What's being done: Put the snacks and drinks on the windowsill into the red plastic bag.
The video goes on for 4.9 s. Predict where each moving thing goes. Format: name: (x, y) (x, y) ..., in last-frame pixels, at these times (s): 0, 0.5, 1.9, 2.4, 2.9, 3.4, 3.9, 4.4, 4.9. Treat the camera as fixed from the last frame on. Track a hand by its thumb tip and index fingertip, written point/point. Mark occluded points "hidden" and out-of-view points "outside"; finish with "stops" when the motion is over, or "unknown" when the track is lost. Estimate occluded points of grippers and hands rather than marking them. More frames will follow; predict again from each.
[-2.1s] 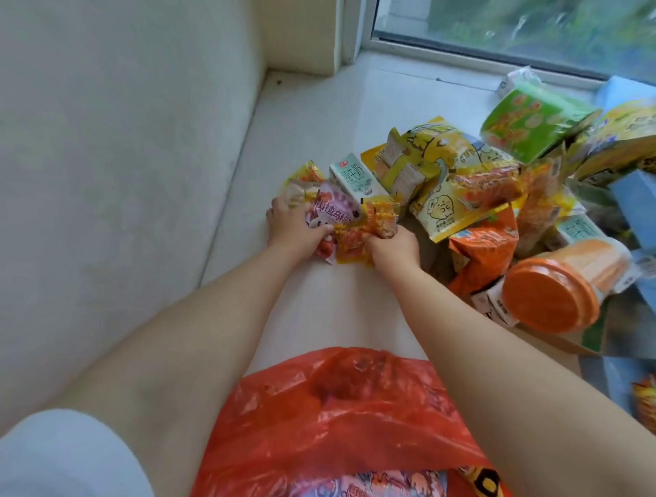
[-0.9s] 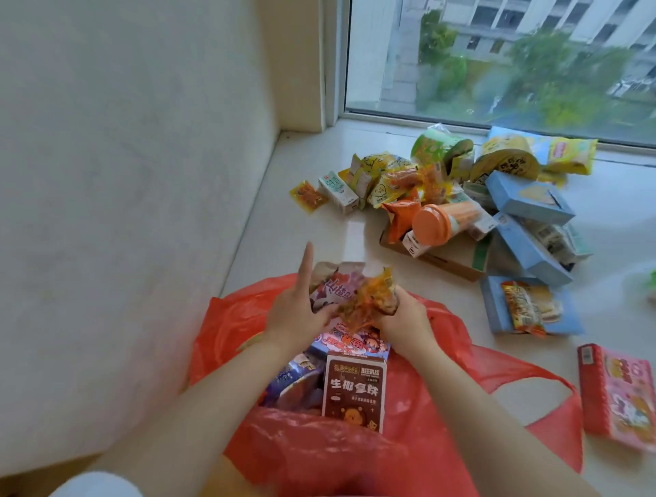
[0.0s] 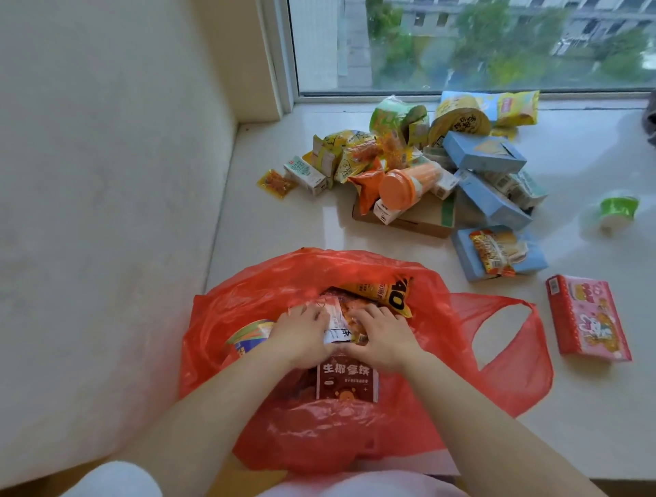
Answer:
pink snack packets: (326, 316) (329, 302) stops
orange snack packets: (356, 312) (369, 305) stops
blue biscuit box with orange snack pack: (499, 252) (499, 252) (486, 259) (514, 255) (435, 217) (347, 295) (369, 340) (378, 356) (373, 348)
pink snack box: (588, 318) (588, 318) (555, 276) (573, 295) (527, 231) (412, 294) (406, 339) (414, 346) (418, 322)
left hand: (341, 339)/(327, 307) (456, 282)/(447, 267) (502, 251)/(479, 260) (539, 249)/(493, 244) (449, 237)/(409, 231) (365, 303)/(321, 289) (381, 333)/(340, 296) (389, 339)/(355, 286) (400, 336)/(397, 301)
right hand: (335, 342)/(346, 311) (492, 281)/(485, 273) (544, 289)/(573, 256) (566, 300)/(609, 276) (527, 248)/(575, 200) (407, 322)/(436, 262) (397, 358)/(427, 308) (412, 323)/(421, 311) (522, 287)/(515, 293)

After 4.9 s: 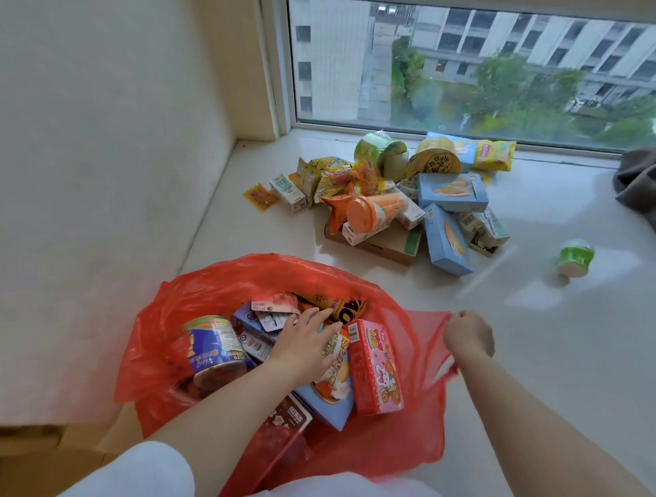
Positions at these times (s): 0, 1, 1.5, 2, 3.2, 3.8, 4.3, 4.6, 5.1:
red plastic bag: (292, 374) (303, 366) (303, 366) (303, 366) (303, 366) (303, 366) (303, 366) (303, 366) (291, 361)
orange snack bag: (337, 211) (337, 211) (345, 203) (348, 233) (355, 211) (280, 276) (264, 338) (238, 372) (238, 372)
orange milk tea cup: (374, 212) (374, 212) (365, 218) (405, 215) (417, 233) (346, 263) (328, 285) (309, 286) (275, 298)
white milk carton: (359, 234) (359, 234) (359, 234) (366, 256) (350, 247) (282, 253) (265, 315) (241, 338) (241, 338)
left hand: (338, 349)/(342, 316) (332, 247)/(329, 227) (345, 216)/(338, 193) (352, 239)/(339, 240) (365, 221)/(357, 213) (291, 295)/(275, 268) (258, 358)/(253, 298) (247, 299)/(248, 295) (198, 276)/(202, 279)
right hand: (459, 316)/(455, 322) (394, 242)/(403, 219) (375, 225)/(374, 194) (390, 209)/(412, 212) (399, 226)/(403, 227) (327, 272)/(344, 263) (313, 308)/(338, 280) (299, 308)/(321, 275) (273, 320)/(288, 279)

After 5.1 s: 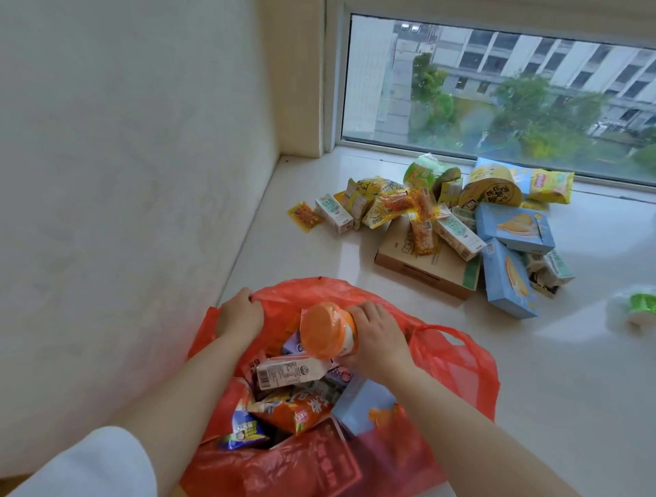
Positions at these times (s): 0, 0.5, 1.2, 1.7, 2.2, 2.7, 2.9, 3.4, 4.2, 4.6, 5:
red plastic bag: (333, 395) (326, 381) (326, 406) (332, 388) (326, 373) stops
blue biscuit box with orange snack pack: (367, 406) (367, 406) (367, 406) (355, 396) (365, 403) stops
orange milk tea cup: (330, 331) (322, 304) stops
small orange snack packet: (304, 215) (304, 215) (304, 215) (304, 215) (304, 215) (304, 215) (304, 215) (304, 205) (335, 180) (344, 200) (347, 200)
yellow-green snack packet: (354, 201) (354, 201) (354, 201) (354, 201) (354, 201) (354, 201) (354, 201) (354, 201) (354, 201) (340, 195) (346, 189)
orange and yellow snack packets: (402, 202) (402, 202) (402, 202) (402, 202) (402, 202) (402, 202) (402, 202) (426, 222) (407, 249) (409, 261) (415, 265)
left hand: (251, 303)/(255, 306) (253, 262)/(258, 266) outside/(320, 427) (303, 444)/(276, 480) (341, 404)/(337, 393) (354, 243)/(350, 245) (337, 227)/(333, 231) (317, 209)/(312, 199) (349, 178)/(333, 177) (356, 204)/(341, 202) (356, 200)/(347, 200)
right hand: (334, 360)/(348, 314) (357, 354)/(345, 334) (340, 453)/(348, 421) (365, 444)/(354, 421) (380, 405)/(369, 389) (393, 266)/(389, 252) (388, 235)/(387, 220) (370, 223)/(382, 198) (398, 248)/(414, 229) (415, 257)/(411, 238) (421, 262)/(416, 251)

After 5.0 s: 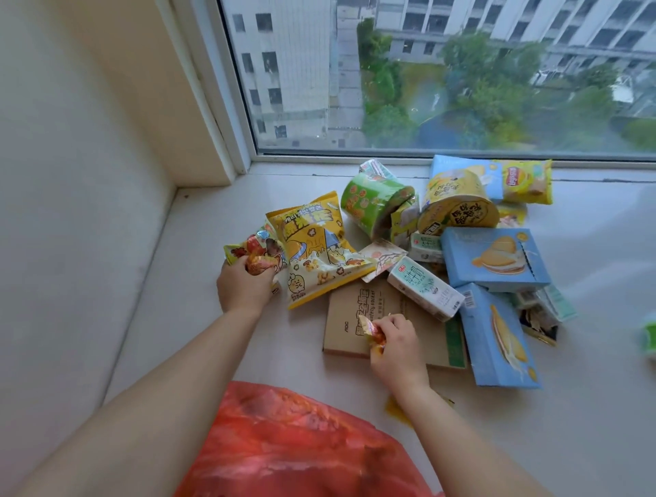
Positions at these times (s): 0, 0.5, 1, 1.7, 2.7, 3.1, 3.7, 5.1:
small orange snack packet: (260, 262) (275, 313) (285, 349) outside outside hidden hidden hidden
yellow-green snack packet: (253, 251) (286, 302) (294, 330) outside outside outside hidden hidden
orange and yellow snack packets: (372, 332) (403, 403) (413, 414) (344, 445) outside outside outside hidden
flat pale pink snack pouch: (381, 258) (381, 258) (381, 258) (381, 258) (381, 258) (381, 258) (381, 258) (433, 234)
left hand: (271, 263)/(260, 262) (294, 316)/(277, 308) (302, 348)/(284, 336) outside outside outside (324, 349)/(320, 330) (271, 286)/(234, 271)
right hand: (377, 339)/(370, 319) (398, 416)/(406, 377) (436, 428)/(426, 405) outside/(337, 490) outside outside (430, 353)/(416, 340) (447, 221)/(443, 231)

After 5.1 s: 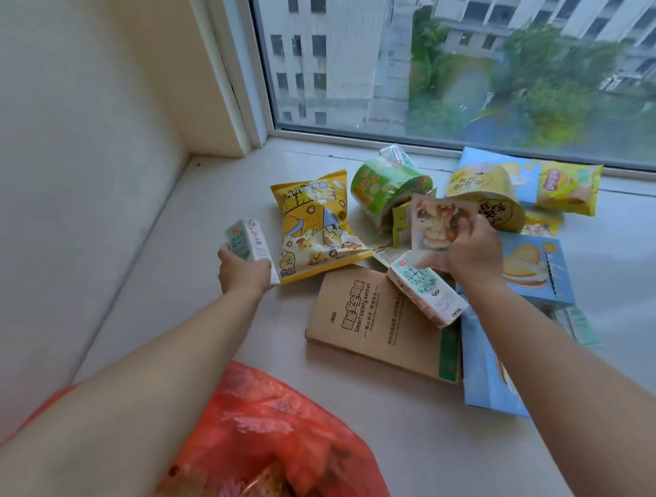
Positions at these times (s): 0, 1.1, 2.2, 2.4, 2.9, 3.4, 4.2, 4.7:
white milk carton: (251, 249) (346, 277) outside outside outside outside outside outside
white milk carton: (427, 290) (410, 283) (291, 470) (260, 495) (251, 488) (260, 470) (260, 464) (260, 464)
flat pale pink snack pouch: (441, 231) (400, 327) outside outside outside outside outside outside
left hand: (262, 263)/(227, 244) (354, 304)/(326, 273) outside outside outside/(116, 491) outside/(137, 478) outside/(437, 492) (634, 481)/(602, 417)
right hand: (458, 217)/(452, 228) (400, 305)/(431, 292) outside outside outside outside outside outside

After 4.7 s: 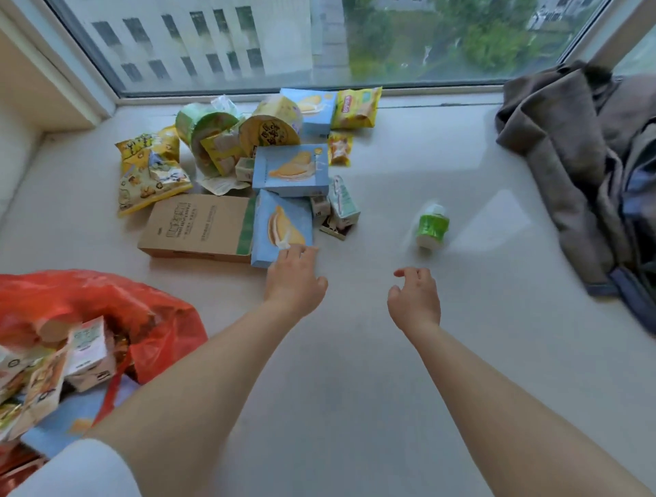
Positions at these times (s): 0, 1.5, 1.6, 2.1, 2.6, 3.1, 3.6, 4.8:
pair of white milk cartons: (335, 204) (353, 216) (349, 231) (326, 244) (288, 278) (287, 281) (235, 303) outside
small green cup: (432, 227) (395, 238) (391, 253) (380, 279) (332, 305) (337, 308) (309, 311) outside
black snack sachet: (334, 227) (334, 227) (334, 227) (334, 227) (331, 278) (342, 284) (327, 274) hidden
left hand: (321, 272)/(313, 243) (362, 242)/(347, 224) (361, 261)/(344, 239) (350, 264)/(328, 261) (310, 309)/(288, 289) (309, 311)/(286, 290) (266, 340)/(238, 317) outside
right hand: (399, 285)/(397, 271) (387, 243)/(406, 222) (382, 261)/(404, 237) (364, 284)/(384, 267) (324, 318)/(331, 281) (323, 322)/(338, 294) (288, 329)/(318, 293) outside/(8, 364)

